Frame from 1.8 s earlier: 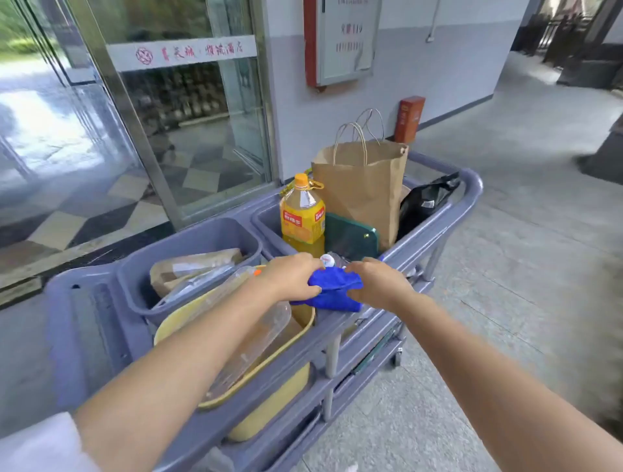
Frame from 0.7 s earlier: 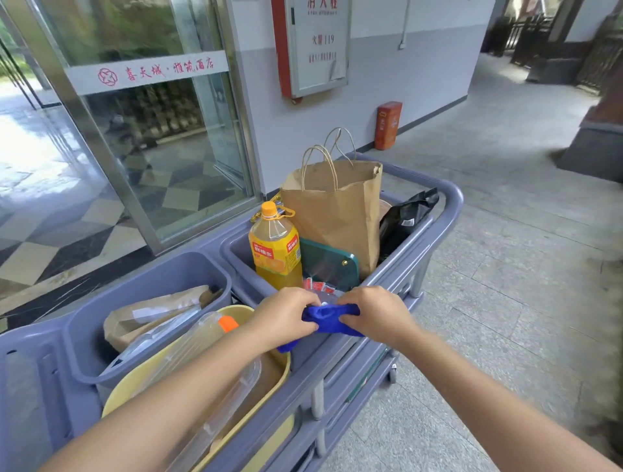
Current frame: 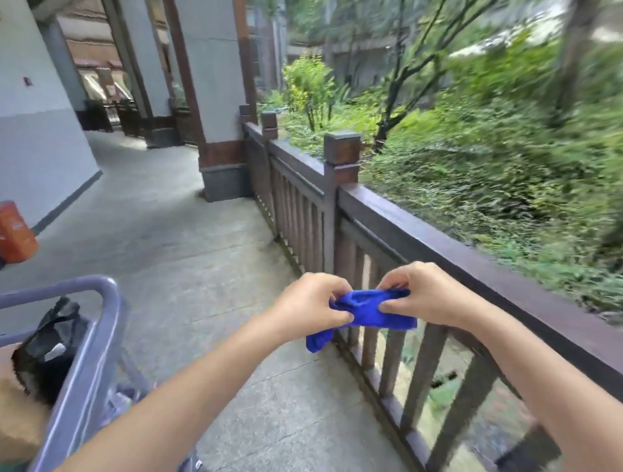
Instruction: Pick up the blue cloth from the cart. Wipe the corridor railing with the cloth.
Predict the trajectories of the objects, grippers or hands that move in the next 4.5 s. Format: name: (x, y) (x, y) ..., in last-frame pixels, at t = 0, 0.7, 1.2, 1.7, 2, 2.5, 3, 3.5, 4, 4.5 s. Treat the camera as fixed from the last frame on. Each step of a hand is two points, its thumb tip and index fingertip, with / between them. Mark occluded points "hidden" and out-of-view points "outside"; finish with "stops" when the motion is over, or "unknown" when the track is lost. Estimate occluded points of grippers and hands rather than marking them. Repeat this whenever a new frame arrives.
blue cloth: (365, 309) outside outside outside outside outside (596, 344) (434, 241) (421, 231) (372, 200)
left hand: (343, 315)/(348, 309) outside outside outside outside outside outside (438, 244)/(454, 241) (430, 238)/(445, 233) (378, 204)/(387, 198)
right hand: (383, 305)/(380, 300) outside outside outside outside outside outside (471, 261)/(500, 256) (443, 241)/(468, 238) (391, 215)/(407, 209)

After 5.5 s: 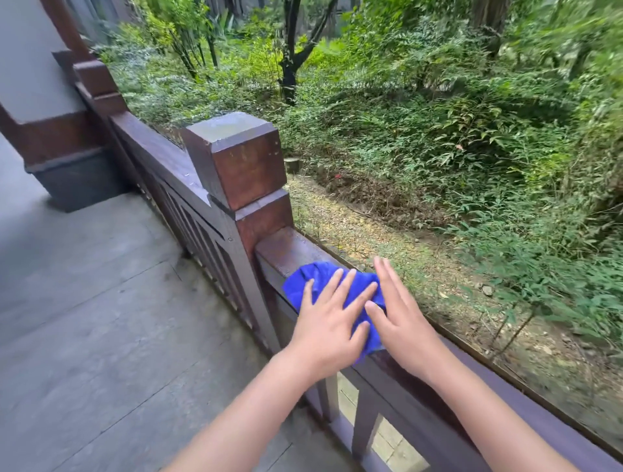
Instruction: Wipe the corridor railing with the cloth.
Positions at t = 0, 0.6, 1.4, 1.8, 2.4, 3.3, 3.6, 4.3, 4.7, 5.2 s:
blue cloth: (336, 300) (325, 286) (155, 273) (125, 221) (175, 165) (219, 193) (195, 171) (188, 169) (169, 156) (153, 141)
left hand: (364, 319)/(370, 280) (315, 287)/(325, 258) (133, 270)/(148, 255) (105, 217)/(117, 205) (168, 163)/(177, 153) (215, 185)/(232, 174) (190, 164)/(202, 153) (188, 168)/(205, 164) (169, 155)/(183, 153) (162, 139)/(168, 134)
right hand: (364, 299)/(371, 253) (324, 292)/(329, 257) (160, 265)/(152, 253) (131, 214)/(125, 205) (179, 163)/(177, 156) (218, 190)/(239, 179) (195, 168)/(212, 157) (199, 174)/(229, 173) (177, 159)/(202, 154) (158, 145)/(182, 141)

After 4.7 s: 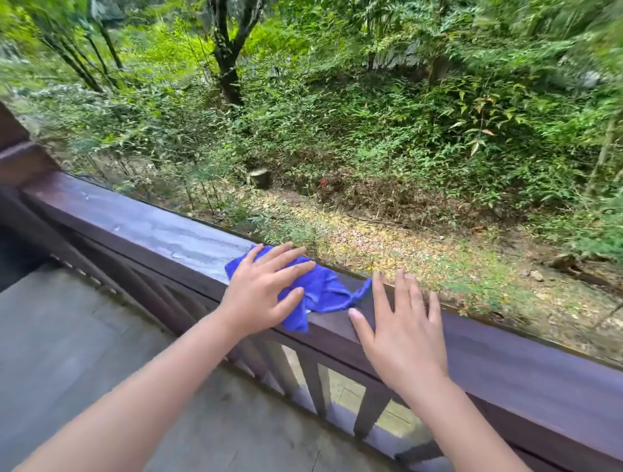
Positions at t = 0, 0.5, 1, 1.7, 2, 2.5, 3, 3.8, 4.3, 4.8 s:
blue cloth: (292, 286) (190, 240) (153, 226) (119, 212) (84, 191) (60, 186) (80, 207) (68, 194) (78, 208) (96, 203)
left hand: (300, 288)/(311, 267) (212, 233)/(216, 218) (144, 225)/(167, 219) (121, 217)/(140, 209) (86, 190)/(103, 182) (62, 177)/(64, 169) (91, 202)/(93, 186) (62, 200)/(67, 177) (70, 216)/(84, 196) (90, 200)/(101, 187)
right hand: (352, 305)/(379, 268) (237, 260)/(277, 236) (187, 247)/(222, 221) (123, 225)/(156, 197) (96, 217)/(116, 190) (83, 208)/(107, 186) (97, 205)/(104, 178) (69, 203)/(77, 183) (86, 217)/(92, 204) (100, 205)/(101, 196)

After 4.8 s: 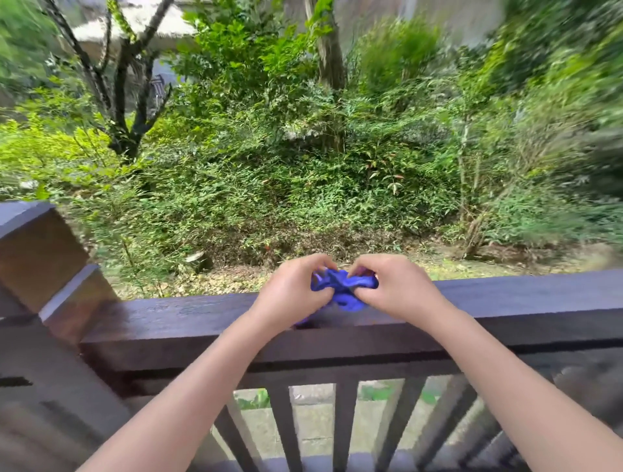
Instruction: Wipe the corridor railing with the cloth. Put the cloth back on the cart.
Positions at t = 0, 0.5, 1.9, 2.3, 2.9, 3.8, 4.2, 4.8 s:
blue cloth: (343, 289) outside outside outside outside hidden hidden hidden
left hand: (328, 290)/(338, 271) outside outside outside outside unknown
right hand: (358, 288)/(348, 279) outside outside outside unknown

